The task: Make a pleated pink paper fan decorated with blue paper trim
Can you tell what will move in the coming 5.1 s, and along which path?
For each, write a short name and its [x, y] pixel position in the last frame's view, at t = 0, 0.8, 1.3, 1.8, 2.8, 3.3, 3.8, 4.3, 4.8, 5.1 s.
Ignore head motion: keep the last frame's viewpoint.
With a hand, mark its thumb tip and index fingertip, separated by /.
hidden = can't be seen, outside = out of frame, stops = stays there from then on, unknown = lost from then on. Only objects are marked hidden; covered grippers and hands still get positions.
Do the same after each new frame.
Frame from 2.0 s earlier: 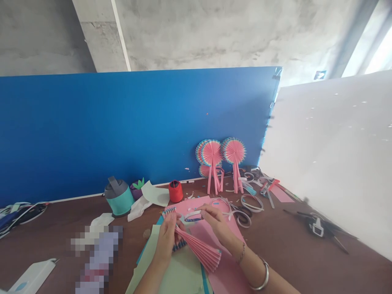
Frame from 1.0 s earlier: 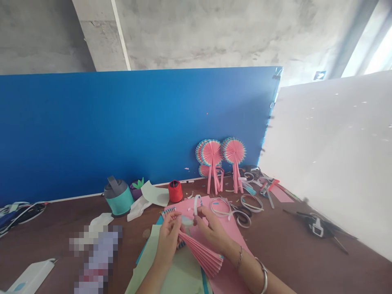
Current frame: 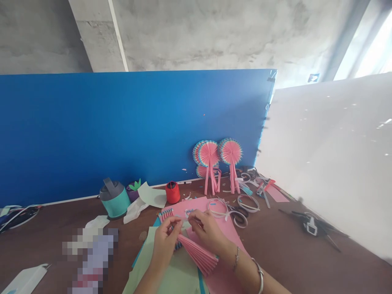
pleated pink paper with blue trim: [198, 252] [186, 214] [186, 213] [184, 213] [187, 214] stops
thin white tape roll: [192, 216] [201, 200] [197, 206] [198, 206] [196, 207] stops
left hand: [182, 221]/[182, 222] [175, 220]/[177, 210] [178, 223]/[177, 209] [174, 219]/[171, 207] [184, 224]/[179, 212] stops
right hand: [192, 219]/[190, 225] [201, 210]/[198, 213] [196, 220]/[193, 224] [197, 221]/[194, 224] [194, 226]/[190, 228] stops

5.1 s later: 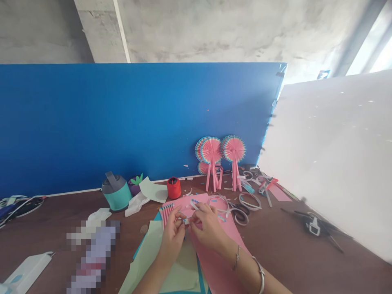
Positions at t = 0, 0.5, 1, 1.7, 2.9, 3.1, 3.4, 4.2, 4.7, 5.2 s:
pleated pink paper with blue trim: [188, 211] [188, 211] [187, 211] [187, 211] [182, 204] [181, 203] [183, 202] stops
thin white tape roll: [195, 205] [195, 206] [194, 206] [194, 207] [201, 201] [204, 199] [209, 196] [211, 201] stops
left hand: [186, 221]/[182, 208] [187, 221]/[183, 207] [186, 222]/[182, 208] [187, 221]/[182, 208] [168, 213]/[163, 202] [167, 211]/[160, 201] stops
right hand: [195, 223]/[192, 226] [195, 224]/[192, 226] [194, 223]/[192, 226] [194, 224]/[190, 225] [200, 209]/[194, 209] [206, 206]/[199, 206] [210, 204]/[203, 202] [213, 202]/[208, 204] stops

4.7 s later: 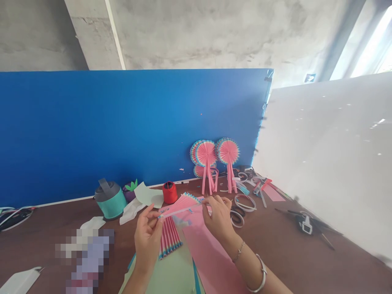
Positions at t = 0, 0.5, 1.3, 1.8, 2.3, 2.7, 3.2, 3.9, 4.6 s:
pleated pink paper with blue trim: [181, 206] [181, 207] [184, 210] [181, 211] [175, 220] [175, 227] [173, 215] [165, 223] [159, 226]
thin white tape roll: [207, 205] [207, 205] [207, 207] [204, 212] [189, 223] [192, 228] hidden hidden hidden
left hand: [162, 216]/[153, 205] [164, 217]/[154, 205] [167, 221]/[161, 205] [158, 218]/[154, 203] [162, 219]/[158, 206] [166, 222]/[163, 209] [168, 218]/[164, 204] [183, 226]/[183, 219] [182, 226]/[182, 220]
right hand: [208, 205]/[203, 207] [208, 206]/[203, 206] [207, 207]/[202, 207] [204, 215]/[198, 212] [187, 227]/[183, 213] [183, 233]/[185, 236] [186, 223]/[190, 230] [186, 227]/[187, 233] [189, 227]/[184, 231]

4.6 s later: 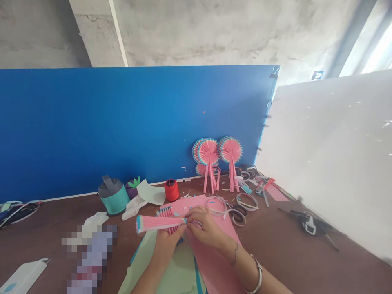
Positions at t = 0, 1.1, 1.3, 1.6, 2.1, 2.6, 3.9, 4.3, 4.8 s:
pleated pink paper with blue trim: [160, 223] [163, 229] [164, 230] [174, 236] [165, 230] [142, 217] [140, 223] [144, 223] [149, 225]
pleated pink paper with blue trim: [171, 229] [171, 229] [171, 229] [171, 229] [171, 229] [171, 229] [176, 217] [183, 216] [182, 219]
thin white tape roll: hidden [197, 218] [193, 217] [186, 216] [187, 213] [194, 204] [194, 200] stops
right hand: [191, 225]/[186, 228] [195, 205]/[192, 212] [194, 206]/[190, 206] [190, 213]/[185, 208] [197, 213]/[190, 202] [199, 207]/[198, 201] [189, 227]/[180, 210] [198, 229]/[187, 220] [189, 227]/[184, 213]

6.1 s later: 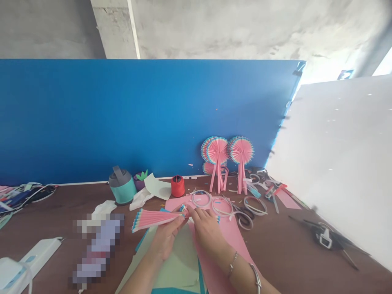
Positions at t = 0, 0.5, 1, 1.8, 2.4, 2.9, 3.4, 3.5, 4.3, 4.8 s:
pleated pink paper with blue trim: [156, 219] [159, 212] [164, 218] [173, 209] [176, 212] [188, 224] [191, 221] stops
pleated pink paper with blue trim: [199, 216] [196, 211] [201, 210] [203, 210] [187, 221] [209, 211] stops
left hand: [183, 215]/[185, 210] [181, 211]/[185, 212] [188, 217]/[188, 215] [161, 202]/[164, 198] [176, 209]/[175, 209] [179, 211]/[176, 216] [185, 215]/[187, 221] [184, 215]/[187, 222] [189, 217]/[190, 226] [190, 219]/[190, 227]
right hand: [199, 222]/[186, 207] [197, 212]/[195, 214] [195, 218]/[193, 210] [197, 215]/[195, 211] [189, 229]/[181, 217] [203, 210]/[197, 203] [195, 220]/[202, 231] [196, 221]/[201, 232] [194, 222]/[191, 228] [193, 222]/[191, 230]

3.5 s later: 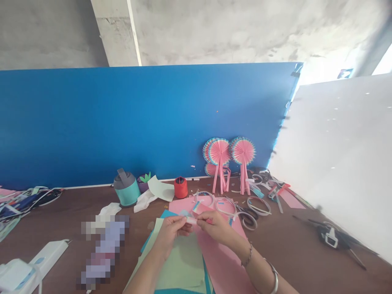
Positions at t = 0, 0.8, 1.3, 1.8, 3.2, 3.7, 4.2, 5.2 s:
left hand: [189, 216]/[191, 223] [193, 217]/[195, 226] [194, 219]/[195, 228] [195, 221]/[196, 231] [193, 222]/[194, 233] stops
right hand: [200, 221]/[205, 233] [198, 223]/[196, 229] [197, 223]/[196, 230] [198, 225]/[196, 231] [199, 227]/[199, 232] stops

